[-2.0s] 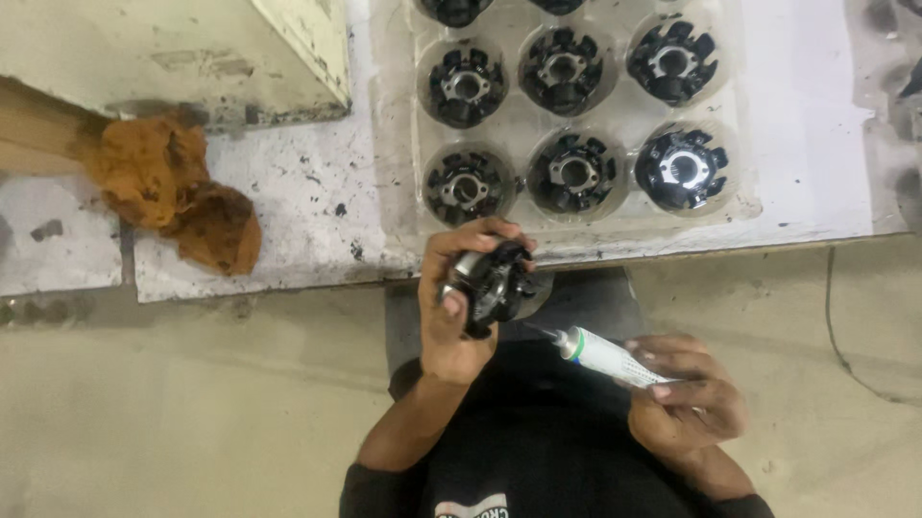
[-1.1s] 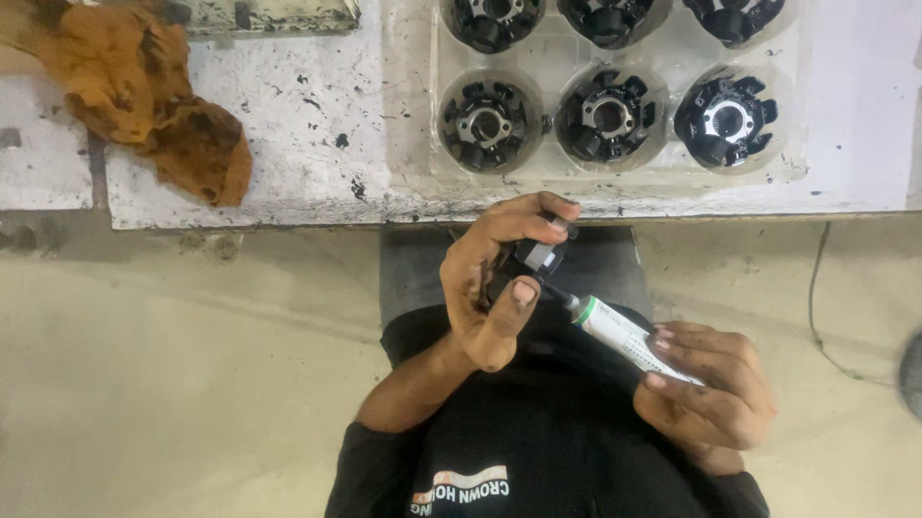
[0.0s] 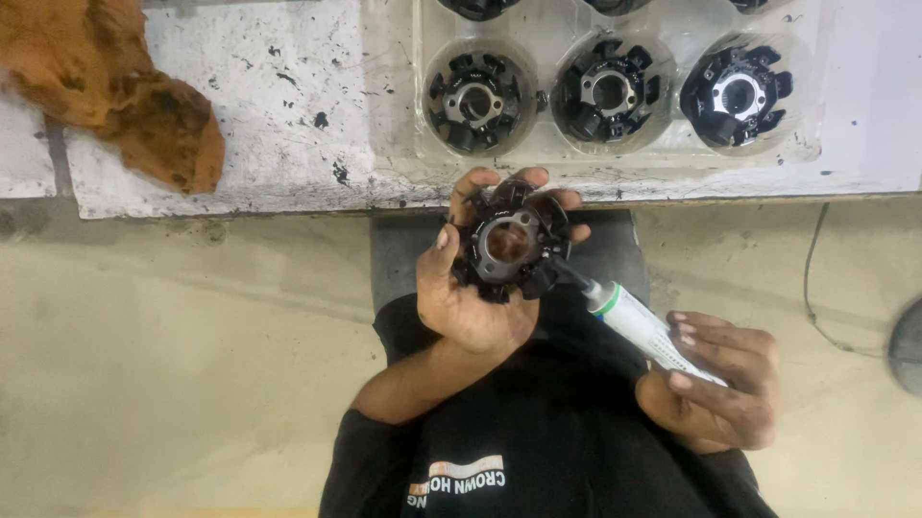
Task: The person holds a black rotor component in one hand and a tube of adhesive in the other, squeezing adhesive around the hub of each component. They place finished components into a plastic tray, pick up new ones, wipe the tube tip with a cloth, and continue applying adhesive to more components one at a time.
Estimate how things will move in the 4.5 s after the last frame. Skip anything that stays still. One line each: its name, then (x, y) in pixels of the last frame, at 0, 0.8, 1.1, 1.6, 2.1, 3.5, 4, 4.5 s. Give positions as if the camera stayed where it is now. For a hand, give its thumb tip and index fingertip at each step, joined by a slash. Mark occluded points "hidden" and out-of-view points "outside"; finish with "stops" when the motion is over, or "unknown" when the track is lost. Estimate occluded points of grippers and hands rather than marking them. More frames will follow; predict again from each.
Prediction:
black rotor component: (510, 240) (508, 240) (523, 218) hidden hidden hidden hidden hidden
white and blue adhesive tube: (645, 331) (631, 326) (660, 328) (751, 294) (832, 250) (307, 178) (310, 197) (302, 191)
black-stained nozzle: (576, 279) (565, 281) (591, 283) (703, 241) (834, 195) (215, 175) (213, 179) (212, 184)
left hand: (442, 233)/(495, 191) (447, 220)/(504, 183) (455, 185)/(526, 161) unknown
right hand: (670, 358)/(687, 367) (647, 338)/(665, 360) (677, 341)/(718, 359) (769, 320)/(806, 331) (833, 272)/(857, 290) unknown

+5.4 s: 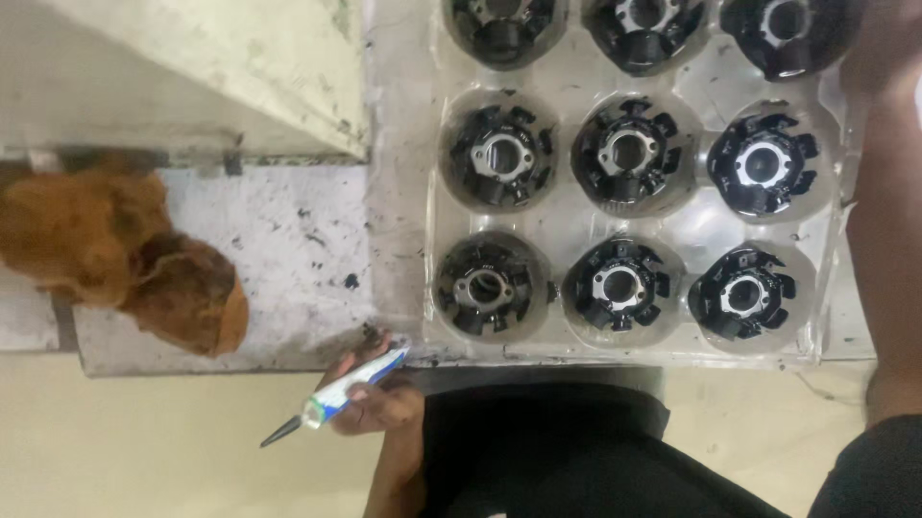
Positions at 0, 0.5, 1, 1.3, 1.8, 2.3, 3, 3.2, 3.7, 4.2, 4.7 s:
white and blue adhesive tube: (353, 386) (369, 367) (233, 288) (218, 289) stops
black-stained nozzle: (282, 430) (316, 404) (150, 272) (90, 281) (90, 281) hidden hidden hidden hidden hidden hidden
left hand: (353, 384)/(342, 357) (375, 358)/(365, 335) (238, 280)/(217, 278) (209, 343)/(169, 327) outside unknown

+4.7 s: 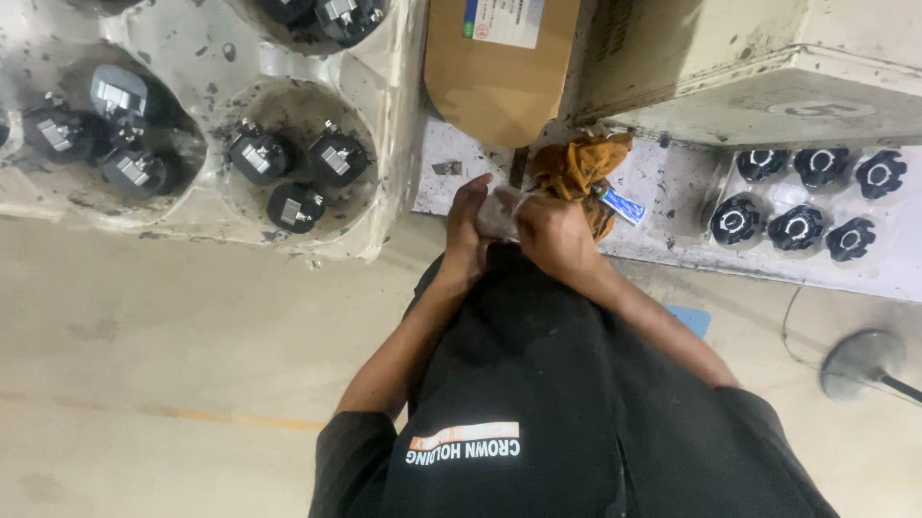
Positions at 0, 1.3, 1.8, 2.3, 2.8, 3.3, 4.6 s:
brown cardboard box with flap lid: (501, 60) (501, 60) (564, 64) (492, 78) stops
small clear plastic bag: (501, 213) (495, 220) (474, 162) hidden hidden hidden hidden
clean translucent nozzle: hidden hidden hidden (516, 218) (452, 224) (450, 224) (459, 221)
left hand: (475, 190)/(486, 179) (485, 217)/(491, 201) (466, 180)/(463, 154) (482, 145)/(453, 70) (457, 227)/(454, 218) (458, 212)/(455, 204) (454, 220)/(454, 213)
right hand: (520, 220)/(517, 214) (518, 212)/(509, 203) (480, 185)/(487, 178) (528, 221)/(530, 211) (478, 195)/(474, 173) (490, 190)/(479, 172) (479, 211)/(476, 208)

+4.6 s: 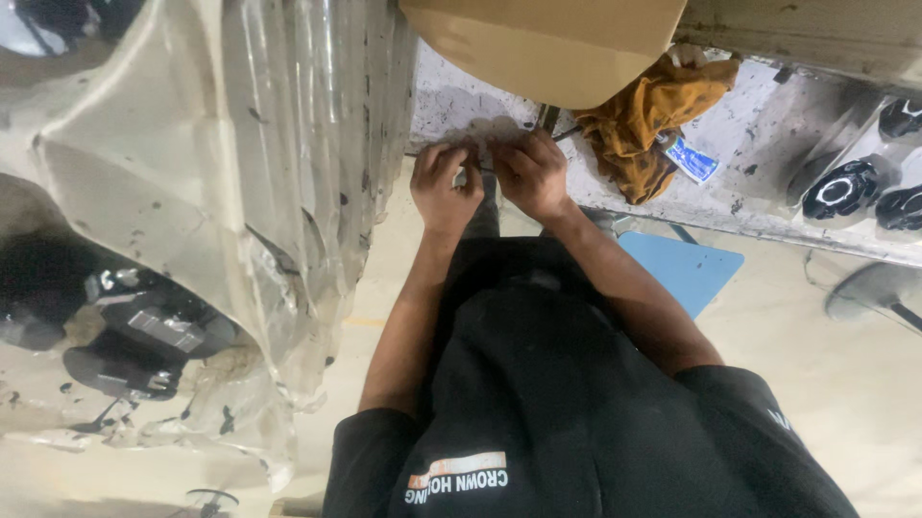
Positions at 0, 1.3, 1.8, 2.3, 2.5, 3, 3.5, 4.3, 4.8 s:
white and blue adhesive tube: (691, 160) (691, 160) (691, 160) (691, 160) (691, 160) (691, 160) (668, 151) (627, 364) (596, 382)
clean translucent nozzle: (470, 163) (469, 166) (470, 166) (470, 166) (465, 156) (490, 216) (496, 179) (620, 359) (556, 392)
left hand: (463, 159)/(464, 153) (465, 160)/(465, 155) (467, 152)/(466, 158) (468, 153)/(466, 152) (460, 161)/(465, 149) (491, 208)/(487, 202) (502, 171)/(509, 189) (651, 393)/(628, 379) (597, 400)/(571, 407)
right hand: (498, 151)/(494, 150) (498, 153)/(493, 147) (496, 150)/(485, 140) (505, 156)/(499, 156) (508, 150)/(504, 143) (498, 134)/(498, 110) (662, 169)/(690, 140) (663, 388)/(596, 334) (588, 405)/(600, 381)

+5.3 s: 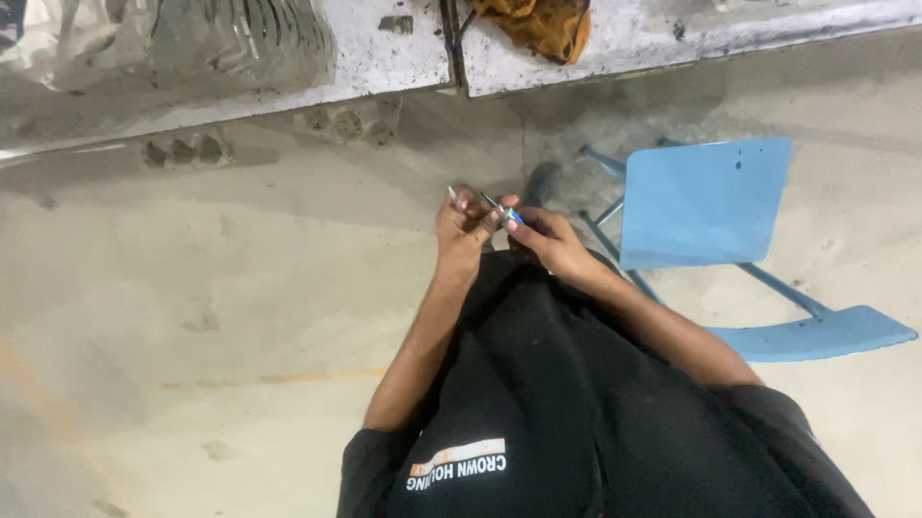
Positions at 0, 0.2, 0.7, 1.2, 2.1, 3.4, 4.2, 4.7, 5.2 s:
white and blue adhesive tube: (519, 222) (503, 226) (520, 237) (485, 230) (463, 261) (735, 78) (732, 30) outside (575, 54)
clean translucent nozzle: (452, 193) (434, 204) (435, 196) (436, 185) (414, 227) (667, 4) outside outside outside
black-stained nozzle: (491, 201) (470, 201) hidden hidden hidden hidden hidden hidden hidden
left hand: (499, 215)/(471, 209) (476, 204)/(450, 208) (481, 100)/(441, 107) (436, 195)/(446, 186) (432, 232)/(434, 229) (695, 7)/outside outside outside outside
right hand: (512, 225)/(509, 237) (491, 231)/(505, 231) (511, 235)/(521, 236) (472, 237)/(484, 212) (436, 265)/(453, 237) (728, 21)/(673, 70) (732, 19)/(683, 38) (603, 32)/outside (587, 28)/(562, 67)

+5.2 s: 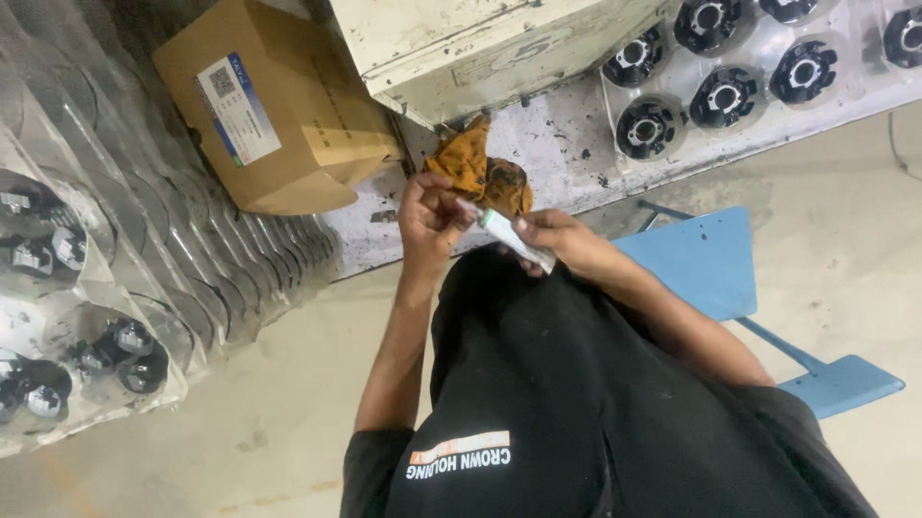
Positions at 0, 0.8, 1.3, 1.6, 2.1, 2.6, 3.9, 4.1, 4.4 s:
white and blue adhesive tube: (516, 240) (504, 212) (499, 214) (496, 219) (495, 201) (502, 204) (485, 219) stops
stained orange cloth: (481, 170) (479, 172) (478, 181) (477, 181) (458, 176) (459, 177) (456, 175) (458, 176) (472, 173)
left hand: (469, 204)/(447, 182) (449, 185)/(445, 177) (459, 200)/(447, 178) (460, 204)/(455, 187) (437, 199)/(432, 195) (443, 203)/(435, 199) (427, 182)/(423, 177) (427, 182)/(424, 175) (440, 175)/(437, 170)
right hand: (519, 225)/(509, 248) (510, 217)/(514, 213) (504, 218)/(506, 215) (502, 218)/(507, 222) (521, 206)/(519, 198) (541, 194)/(536, 195) (517, 220)/(519, 235) (510, 250)/(503, 250) (508, 249)/(511, 250)

